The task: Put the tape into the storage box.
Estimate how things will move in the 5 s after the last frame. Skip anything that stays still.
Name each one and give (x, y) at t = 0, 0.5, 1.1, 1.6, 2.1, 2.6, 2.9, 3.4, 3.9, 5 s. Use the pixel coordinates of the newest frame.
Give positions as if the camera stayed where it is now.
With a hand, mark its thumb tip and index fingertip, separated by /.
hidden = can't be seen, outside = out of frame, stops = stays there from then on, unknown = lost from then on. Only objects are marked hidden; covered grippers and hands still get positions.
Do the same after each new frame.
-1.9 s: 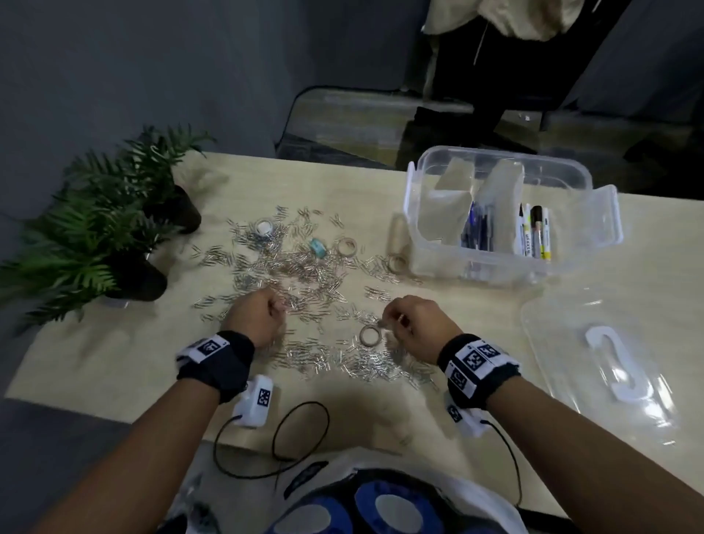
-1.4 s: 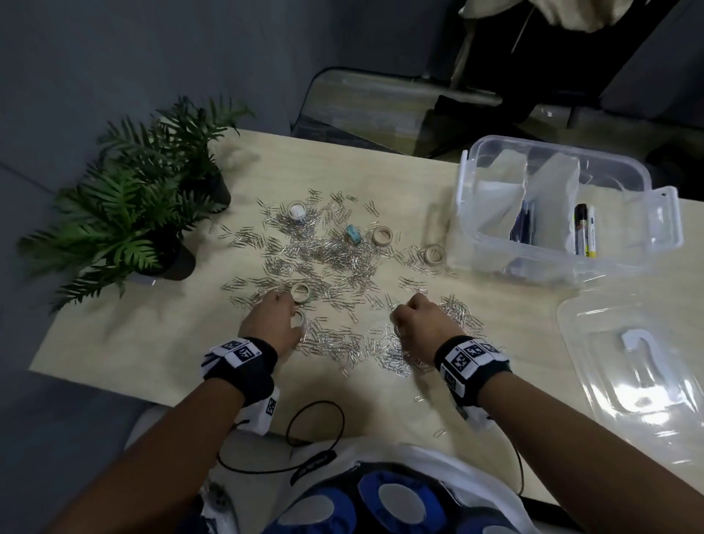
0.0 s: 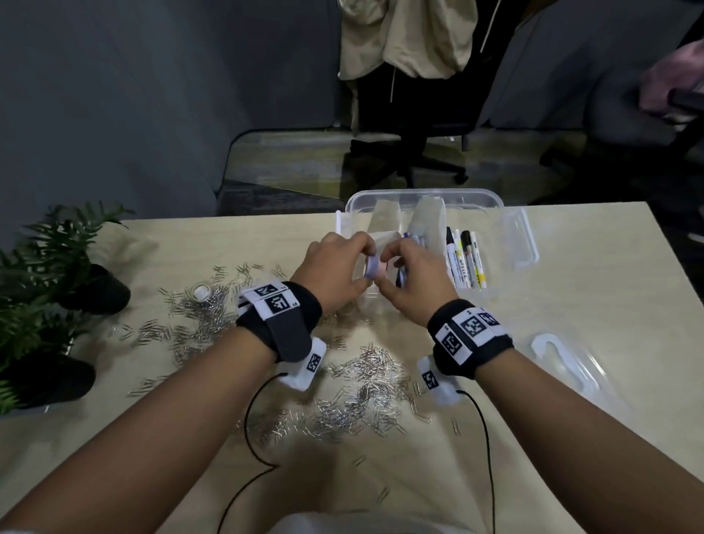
green tape roll: hidden hidden hidden hidden (208, 383) (252, 309) (318, 249) hidden hidden hidden
pale pink tape roll: (344, 308) (344, 308) (344, 308) (344, 308) (334, 315) (323, 323) (363, 271) hidden hidden hidden
beige tape roll: (293, 299) (293, 299) (293, 299) (293, 299) (293, 299) (293, 299) (293, 299) (293, 299) (293, 299) (276, 294)
left hand: (370, 275)/(372, 253) (259, 305)/(265, 302) (217, 397)/(223, 375) (222, 381)/(218, 372) (202, 393)/(214, 373) (256, 309)/(254, 299) (326, 263)/(319, 237) (348, 259)/(351, 235) (218, 301)/(231, 296) (185, 283)/(196, 288)
right hand: (376, 276)/(384, 262) (346, 305)/(340, 302) (411, 371)/(395, 373) (403, 393)/(398, 393) (336, 338)/(331, 300) (311, 335)/(316, 309) (352, 288)/(363, 263) (386, 273)/(386, 248) (303, 302)/(294, 301) (269, 300)/(271, 285)

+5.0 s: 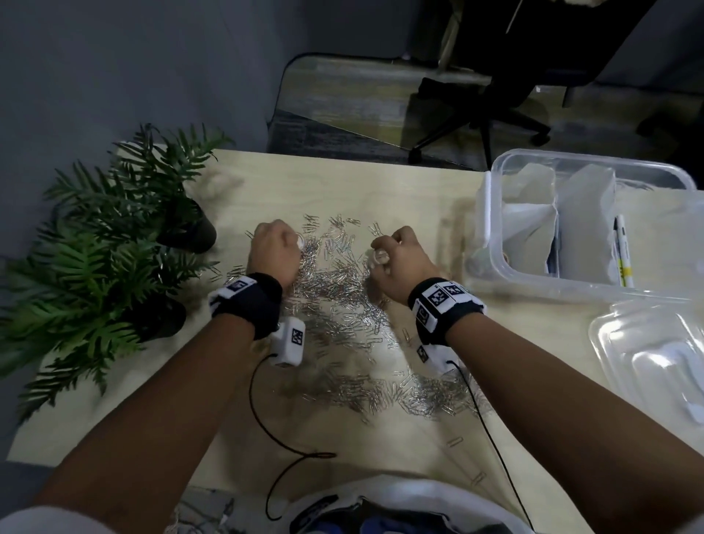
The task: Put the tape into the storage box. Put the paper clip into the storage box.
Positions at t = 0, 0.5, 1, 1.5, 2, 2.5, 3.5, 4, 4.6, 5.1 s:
teal tape roll: hidden hidden hidden (325, 232) (424, 214) (513, 219) hidden hidden hidden hidden
beige tape roll: (380, 257) (357, 258) (355, 265) (356, 236) (453, 224) (538, 233) hidden hidden hidden hidden
white tape roll: (299, 243) (296, 245) (290, 257) (348, 234) (454, 217) (545, 224) (516, 254) hidden hidden hidden
pile of silver paper clips: (341, 308) (341, 308) (341, 308) (341, 308) (341, 308) (341, 308) (341, 308) (341, 308) (341, 308) (318, 292)
left hand: (286, 232)/(294, 238) (298, 253)/(297, 232) (303, 269)/(291, 250) (363, 251)/(356, 229) (458, 224)/(462, 216) (552, 232)/(545, 221) (499, 232)/(515, 223) (421, 339)/(423, 326) (424, 391)/(421, 367) (419, 364)/(397, 328)
right hand: (375, 263)/(375, 245) (352, 264)/(348, 250) (350, 271)/(345, 264) (368, 238)/(364, 247) (472, 218)/(463, 228) (555, 230)/(554, 238) (538, 246)/(540, 216) (532, 347)/(523, 341) (473, 377)/(471, 374) (505, 372)/(509, 346)

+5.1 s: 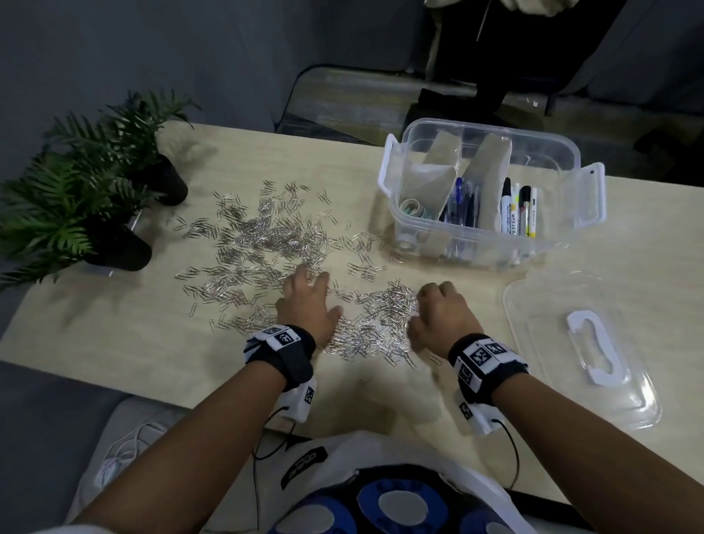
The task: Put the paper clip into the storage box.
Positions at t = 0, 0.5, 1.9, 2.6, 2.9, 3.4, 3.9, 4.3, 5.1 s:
pile of silver paper clips: (292, 268) (292, 269) (307, 278) (316, 290) (314, 305) (313, 284) (313, 285) (317, 282) (325, 286)
left hand: (340, 308)/(326, 276) (317, 299)/(304, 272) (260, 224)/(246, 198) (320, 233)/(321, 202) (323, 260)/(328, 228) (262, 250)/(258, 233) (294, 275)/(285, 241) (295, 275)/(298, 261) (300, 259)/(304, 256)
right hand: (413, 319)/(423, 299) (392, 320)/(395, 298) (317, 282)/(349, 249) (314, 281)/(348, 250) (319, 289)/(348, 253) (362, 315)/(382, 305) (316, 295)/(333, 267) (337, 291)/(330, 281) (351, 273)/(349, 264)

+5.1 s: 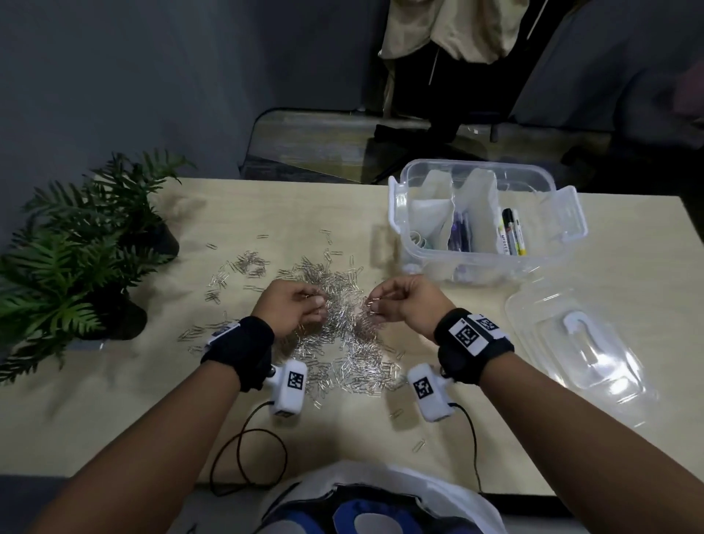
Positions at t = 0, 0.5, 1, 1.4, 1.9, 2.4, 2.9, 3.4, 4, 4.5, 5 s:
pile of silver paper clips: (343, 325) (347, 333) (347, 333) (347, 333) (347, 333) (347, 333) (333, 329) (344, 328) (338, 326) (326, 331) (331, 328)
left hand: (318, 302)/(321, 299) (376, 200)/(381, 197) (417, 168)/(419, 166) (417, 175)/(425, 168) (388, 173)/(397, 175) (308, 308)/(307, 280) (301, 329)/(264, 300) (333, 347)/(309, 309) (315, 372)/(302, 323) (218, 348)/(190, 327) (293, 364)/(279, 329)
right hand: (376, 309)/(373, 301) (442, 202)/(448, 193) (446, 173)/(449, 167) (448, 176)/(442, 173) (453, 180)/(450, 172) (396, 323)/(396, 314) (441, 402)/(460, 363) (412, 365)/(408, 356) (394, 423)/(411, 408) (418, 432)/(415, 443) (402, 381)/(393, 382)

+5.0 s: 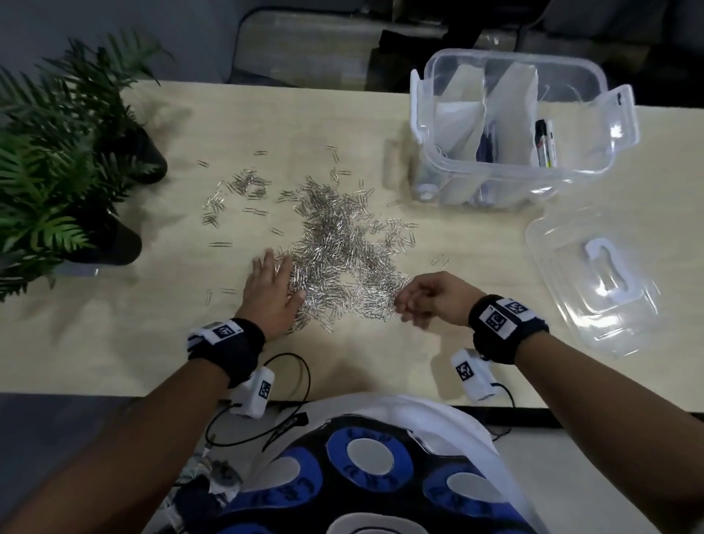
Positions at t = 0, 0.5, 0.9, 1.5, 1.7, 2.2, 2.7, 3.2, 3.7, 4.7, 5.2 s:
pile of silver paper clips: (341, 253) (344, 252) (332, 249) (334, 254) (338, 256) (350, 255) (357, 267) (357, 267) (357, 267) (337, 252) (337, 255)
left hand: (302, 290)/(285, 255) (303, 279)/(302, 255) (332, 289)/(310, 247) (305, 256)/(305, 249) (303, 251)/(306, 245) (332, 239)/(336, 232) (426, 91)/(428, 82) (455, 22)/(438, 49) (449, 48)/(464, 42) (323, 257)/(325, 219) (314, 244)/(320, 234)
right hand: (415, 306)/(406, 307) (421, 290)/(421, 285) (351, 267)/(342, 230) (365, 248)/(357, 244) (366, 246)/(357, 236) (376, 237)/(362, 227) (494, 74)/(487, 73) (490, 73)/(486, 65) (495, 70)/(478, 56) (350, 272)/(354, 235) (366, 246)/(359, 246)

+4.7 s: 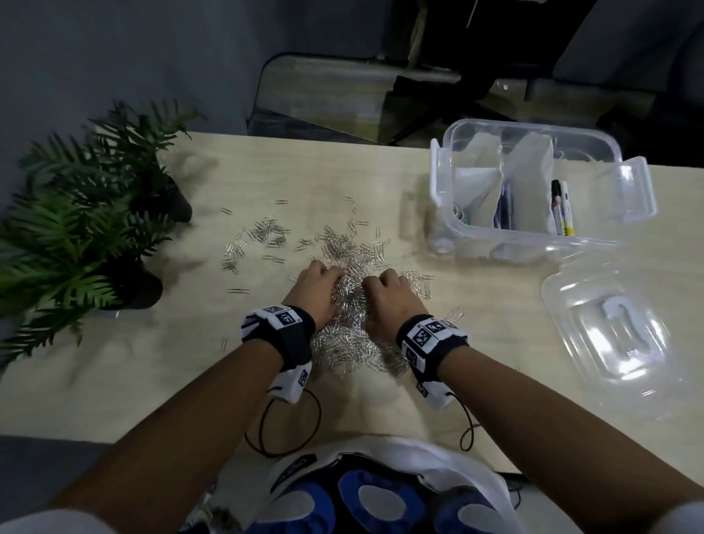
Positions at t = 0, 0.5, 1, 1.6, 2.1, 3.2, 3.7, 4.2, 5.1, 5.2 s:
pile of silver paper clips: (352, 303) (352, 306) (351, 307) (377, 320) (377, 320) (351, 309) (354, 318) (340, 311) (354, 315) (354, 315)
left hand: (339, 307)/(341, 270) (331, 295)/(336, 286) (323, 288)/(331, 283) (345, 243)/(354, 234) (463, 134)/(478, 118) (247, 264)/(234, 248) (264, 224)/(229, 207) (302, 258)/(283, 226) (260, 282)/(242, 258) (230, 302)/(206, 280)
right hand: (365, 324)/(370, 286) (382, 299)/(374, 298) (373, 291)/(366, 283) (401, 243)/(383, 236) (519, 134)/(514, 129) (365, 269)/(365, 246) (333, 232)/(348, 194) (322, 283)/(333, 243) (416, 320)/(448, 290) (434, 339)/(471, 311)

